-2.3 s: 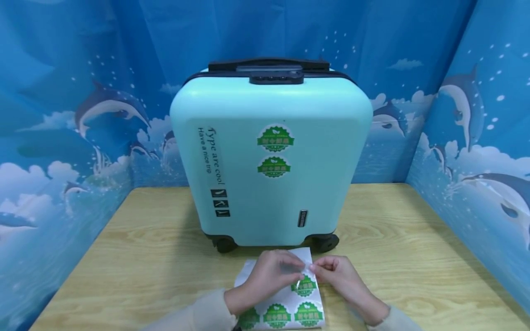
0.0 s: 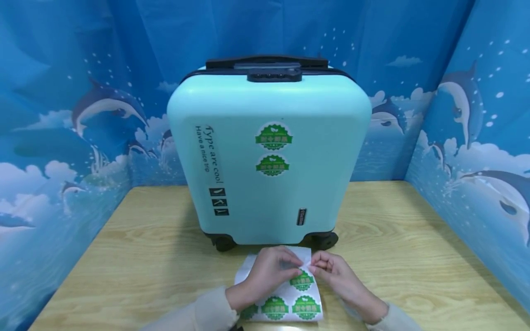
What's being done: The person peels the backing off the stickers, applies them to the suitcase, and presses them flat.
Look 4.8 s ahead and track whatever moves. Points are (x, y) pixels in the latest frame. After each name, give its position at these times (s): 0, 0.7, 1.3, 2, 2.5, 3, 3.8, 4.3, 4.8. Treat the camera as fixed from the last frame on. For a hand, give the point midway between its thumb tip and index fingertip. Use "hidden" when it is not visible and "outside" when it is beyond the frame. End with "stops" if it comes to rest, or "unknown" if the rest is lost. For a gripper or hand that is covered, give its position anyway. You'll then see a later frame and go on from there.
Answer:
white backing sheet with green stickers: (277, 286) (279, 290) (276, 290) (274, 288) (272, 285) (274, 282) (277, 296) (280, 301) (280, 301)
round green sticker: (301, 279) (301, 281) (301, 283) (300, 284) (299, 283) (298, 280) (289, 263) (285, 257) (283, 252)
left hand: (303, 270) (301, 272) (301, 275) (300, 277) (297, 278) (292, 275) (283, 259) (280, 251) (278, 244)
right hand: (308, 269) (307, 269) (308, 269) (309, 268) (309, 269) (310, 268) (314, 281) (323, 275) (301, 247)

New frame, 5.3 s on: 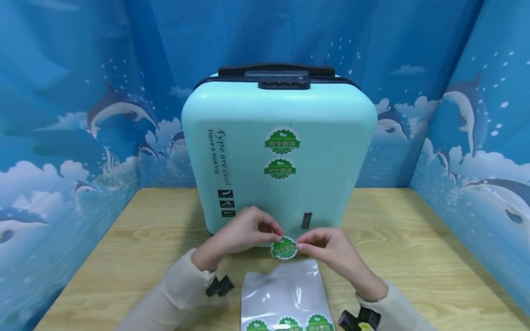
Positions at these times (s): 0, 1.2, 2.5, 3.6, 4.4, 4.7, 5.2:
round green sticker: (284, 248) (288, 217) (281, 206) (277, 196) stops
left hand: (282, 240) (269, 213) (266, 207) (263, 199) stops
right hand: (296, 247) (303, 222) (296, 210) (291, 201) (291, 199) stops

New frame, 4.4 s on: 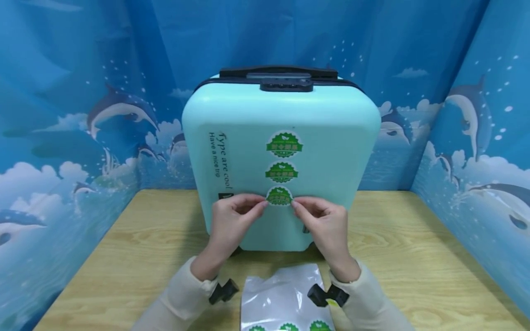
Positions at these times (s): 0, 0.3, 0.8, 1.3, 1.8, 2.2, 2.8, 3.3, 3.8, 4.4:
left hand: (267, 202) (267, 202) (267, 200) (266, 199) (263, 200) (264, 199) (275, 197) (284, 195) (289, 195) (293, 196)

